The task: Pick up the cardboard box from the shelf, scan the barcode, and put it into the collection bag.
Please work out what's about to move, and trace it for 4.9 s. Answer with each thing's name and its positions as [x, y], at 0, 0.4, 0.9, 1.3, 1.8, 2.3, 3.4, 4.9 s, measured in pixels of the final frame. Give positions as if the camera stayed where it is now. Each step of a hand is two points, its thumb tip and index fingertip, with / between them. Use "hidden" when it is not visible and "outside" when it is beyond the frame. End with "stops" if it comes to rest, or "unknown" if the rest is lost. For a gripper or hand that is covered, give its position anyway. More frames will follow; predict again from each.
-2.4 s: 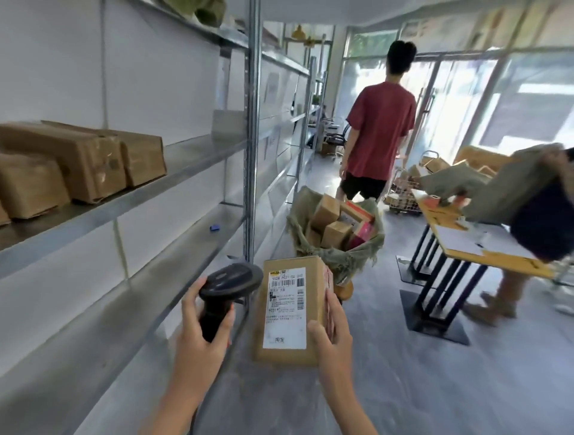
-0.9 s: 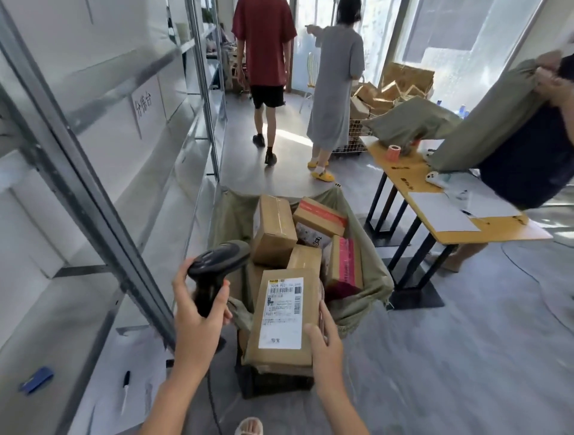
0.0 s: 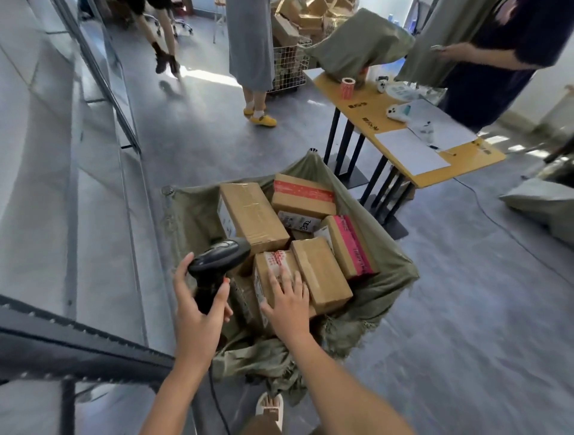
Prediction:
black handheld barcode scanner: [214, 268] [213, 268] [176, 303] hidden hidden hidden hidden hidden
left hand: [226, 285]/[196, 254] [225, 283]/[196, 256] [195, 311]/[158, 291] unknown
right hand: [261, 299]/[272, 272] [261, 295]/[274, 265] [234, 279]/[230, 241] outside unknown

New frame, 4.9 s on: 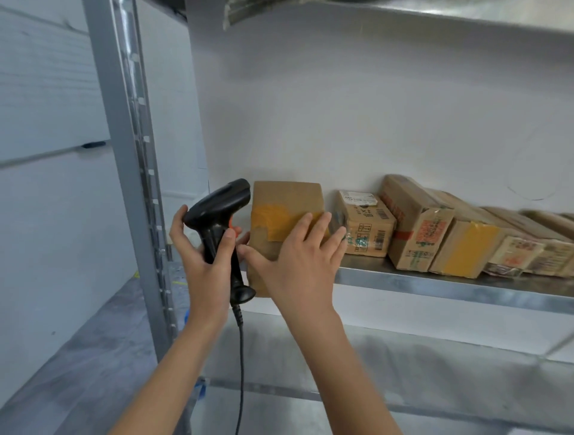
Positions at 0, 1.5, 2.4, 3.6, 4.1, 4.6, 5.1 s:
black handheld barcode scanner: [218, 220] [245, 261] [261, 366] [340, 383] outside outside outside
cardboard box with yellow tape: [285, 229] [321, 269] [322, 357] outside outside outside outside
left hand: [232, 229]/[189, 204] [263, 274]/[221, 243] [273, 394]/[246, 350] [345, 409]/[336, 363] outside outside outside
right hand: [240, 239]/[313, 209] [333, 294]/[365, 250] [328, 375]/[356, 341] outside outside unknown

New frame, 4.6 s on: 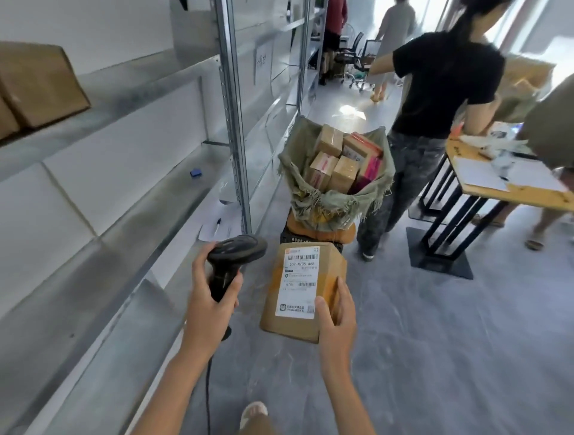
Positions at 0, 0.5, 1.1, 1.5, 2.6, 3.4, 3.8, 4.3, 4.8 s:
black handheld barcode scanner: [231, 263] [260, 158] [276, 118] [279, 108] [285, 114] [212, 105] [197, 148] [229, 297] outside
cardboard box with yellow tape: [303, 290] [308, 190] [312, 159] [307, 132] [297, 142] [301, 116] hidden hidden hidden
left hand: [239, 276]/[222, 246] [265, 170]/[253, 143] [280, 128]/[272, 106] [282, 117]/[276, 99] [286, 122]/[283, 106] [218, 114]/[203, 95] [206, 160]/[184, 136] [234, 302]/[225, 297] unknown
right hand: [315, 298]/[338, 277] [317, 195]/[333, 180] [321, 156]/[333, 150] [304, 129]/[316, 127] [293, 139]/[303, 135] [224, 118]/[211, 110] [197, 171]/[165, 158] [186, 309]/[125, 304] outside

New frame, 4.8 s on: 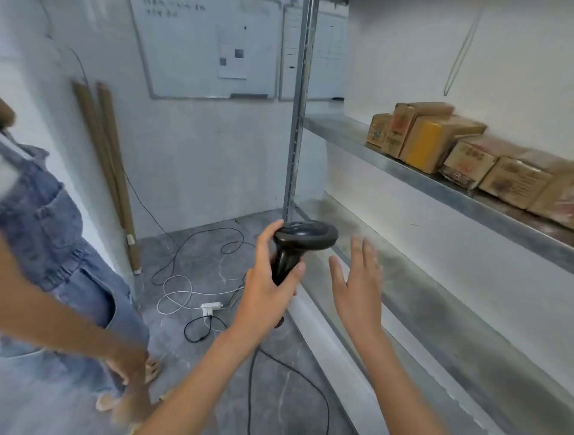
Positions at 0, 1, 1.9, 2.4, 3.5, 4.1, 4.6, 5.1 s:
black handheld barcode scanner: [298, 247] [311, 117] [318, 107] [325, 99] [274, 122] [252, 150] [252, 156] [260, 160]
small cardboard box with black print: [379, 130] [379, 130] [381, 127] [353, 124] [298, 142] [275, 165] [285, 170] [293, 174]
left hand: [301, 262]/[286, 221] [312, 125]/[305, 103] [319, 115]/[314, 96] [328, 104]/[321, 90] [278, 125]/[270, 113] [256, 156]/[248, 142] [254, 166]/[248, 147] [261, 167]/[257, 152]
right hand: [335, 256]/[357, 231] [349, 124]/[369, 108] [359, 120]/[378, 118] [334, 116]/[360, 110] [298, 136]/[311, 127] [276, 161]/[291, 155] [281, 168]/[297, 158] [287, 172]/[302, 161]

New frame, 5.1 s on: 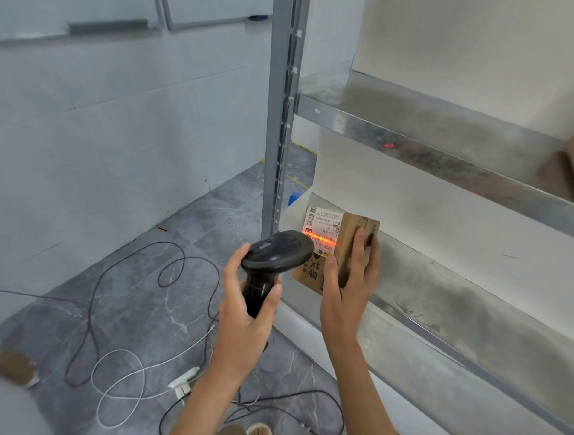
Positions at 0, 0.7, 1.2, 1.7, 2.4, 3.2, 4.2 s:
black handheld barcode scanner: [271, 264] [269, 253] [296, 240] [418, 295] outside hidden hidden
small cardboard box with black print: [336, 251] [337, 231] [376, 239] [521, 354] hidden hidden hidden
left hand: [283, 287]/[253, 243] [279, 275]/[252, 235] [302, 262]/[285, 223] [412, 319]/[417, 275] outside unknown
right hand: [330, 259]/[362, 228] [335, 243]/[365, 214] [378, 268]/[413, 247] [499, 377]/[557, 373] unknown

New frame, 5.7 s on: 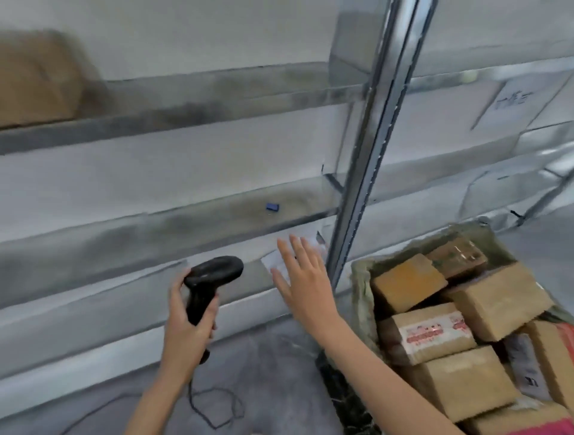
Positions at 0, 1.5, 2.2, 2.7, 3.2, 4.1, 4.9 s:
black handheld barcode scanner: [208, 283] outside outside outside outside outside outside
right hand: [275, 271]/[282, 244] outside outside outside outside outside outside

